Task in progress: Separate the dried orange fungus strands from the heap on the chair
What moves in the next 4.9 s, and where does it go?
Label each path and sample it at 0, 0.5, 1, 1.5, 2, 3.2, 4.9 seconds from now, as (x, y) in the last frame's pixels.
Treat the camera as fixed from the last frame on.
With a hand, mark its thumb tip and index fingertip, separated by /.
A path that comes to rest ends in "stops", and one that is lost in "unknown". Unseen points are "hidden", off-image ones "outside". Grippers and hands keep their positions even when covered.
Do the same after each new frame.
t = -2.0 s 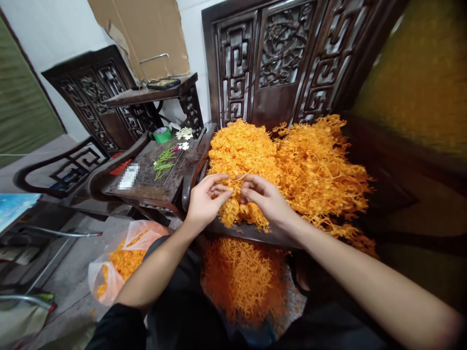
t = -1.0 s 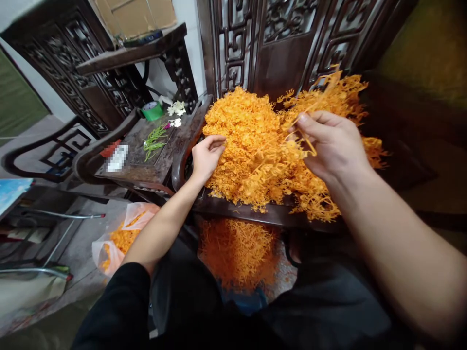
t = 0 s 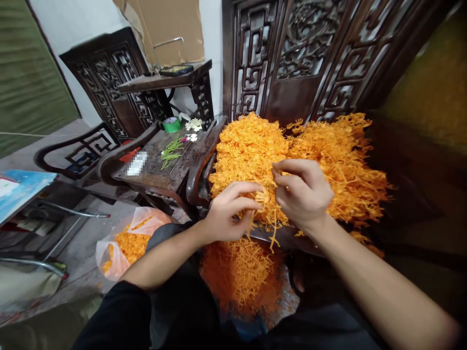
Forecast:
small orange branching strand: (269, 206) (261, 205) (260, 207) (241, 190) (256, 208) (251, 206) hidden
left hand: (256, 210)/(262, 209) (240, 183)/(241, 200) (256, 193)/(253, 197) (248, 191)/(244, 175) (255, 196)/(249, 185) (265, 196)/(260, 212) unknown
right hand: (276, 179)/(270, 182) (266, 192)/(259, 193) (261, 194)/(256, 195) (254, 195)/(246, 186) (263, 173)/(264, 171) (251, 170)/(263, 144) (314, 142)/(312, 161)

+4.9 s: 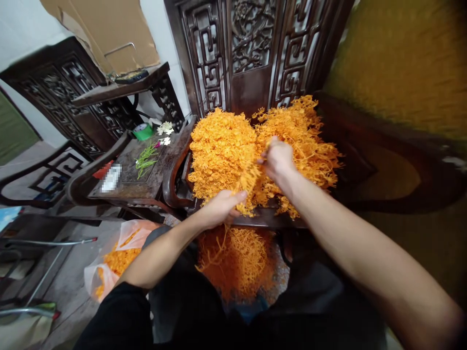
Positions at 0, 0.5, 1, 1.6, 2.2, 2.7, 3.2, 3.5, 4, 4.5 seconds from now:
small orange branching strand: hidden (221, 204) (214, 207) (222, 205) (215, 209) (215, 205) (217, 203) (224, 200) (213, 185) (219, 185)
right hand: (269, 131)/(271, 149) (232, 156)/(238, 163) (248, 150)/(247, 145) (223, 154)/(230, 167) (253, 143)/(261, 141) (239, 155)/(239, 152) (230, 159)/(235, 163) (249, 149)/(247, 153) (219, 174)/(221, 176) (224, 163)/(223, 158)

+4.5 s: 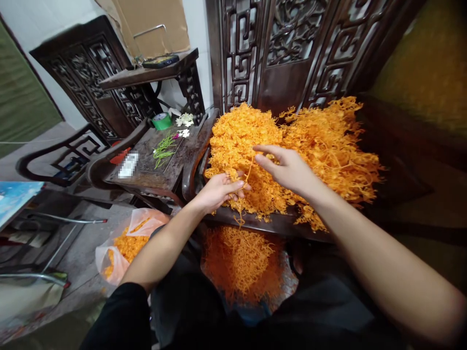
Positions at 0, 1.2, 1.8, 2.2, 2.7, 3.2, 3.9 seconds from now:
small orange branching strand: (244, 185) (262, 177) (258, 173) (216, 150) (235, 185) (235, 183) (219, 172)
left hand: (247, 183)/(245, 179) (260, 187)/(259, 172) (256, 168)/(251, 169) (229, 146)/(228, 161) (231, 161)/(244, 161) (232, 160)/(250, 162) (214, 160)/(237, 156)
right hand: (253, 162)/(252, 156) (267, 149)/(273, 150) (263, 177)/(271, 175) (244, 217)/(249, 220) (241, 183)/(235, 175) (239, 177)/(242, 181) (267, 151)/(264, 149)

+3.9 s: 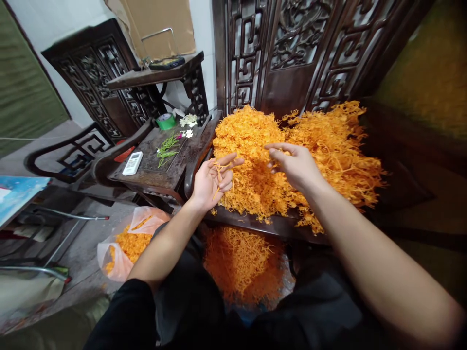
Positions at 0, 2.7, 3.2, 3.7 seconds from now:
right hand: (268, 151)/(266, 149) (268, 168)/(279, 140) (265, 170)/(274, 140) (273, 163)/(289, 134)

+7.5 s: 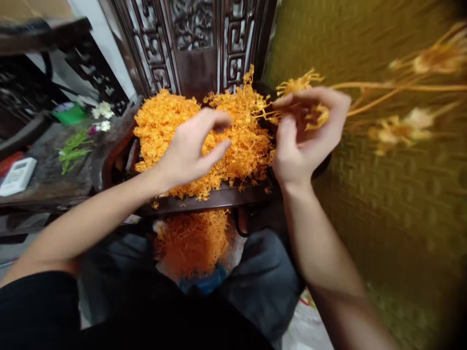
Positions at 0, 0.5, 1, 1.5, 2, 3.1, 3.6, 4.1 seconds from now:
long orange branching strand with tufts: (343, 102) (329, 94) (299, 120) (168, 201) (150, 202) (142, 188) (128, 192) (102, 185)
left hand: (228, 144)/(234, 129) (280, 119)/(282, 106) (231, 111)/(227, 73) (164, 186)/(163, 157) (146, 173)/(150, 165) (155, 167)/(156, 176) (146, 175)/(146, 188) (129, 167)/(126, 179)
right hand: (280, 125)/(288, 101) (351, 106)/(323, 95) (307, 113)/(307, 106) (170, 178)/(173, 183) (147, 212)/(135, 196) (162, 130)/(165, 128) (152, 123)/(179, 144) (203, 94)/(208, 119)

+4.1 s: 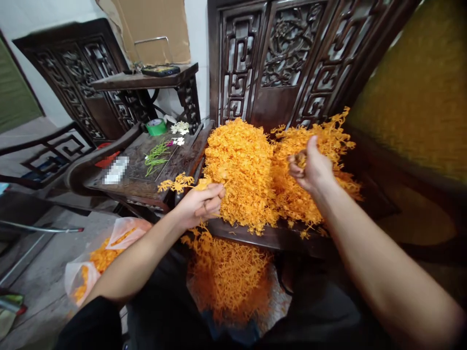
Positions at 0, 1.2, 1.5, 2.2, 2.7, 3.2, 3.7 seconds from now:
long orange branching strand with tufts: (198, 199) (226, 208) (222, 218) (215, 205) (227, 205) (221, 207) (226, 206)
left hand: (224, 187)/(221, 199) (243, 202)/(241, 216) (244, 209)/(239, 224) (225, 189)/(228, 201) (237, 188)/(238, 202) (236, 191)/(234, 208) (233, 191)/(230, 207)
right hand: (319, 128)/(306, 152) (256, 165)/(253, 182) unknown

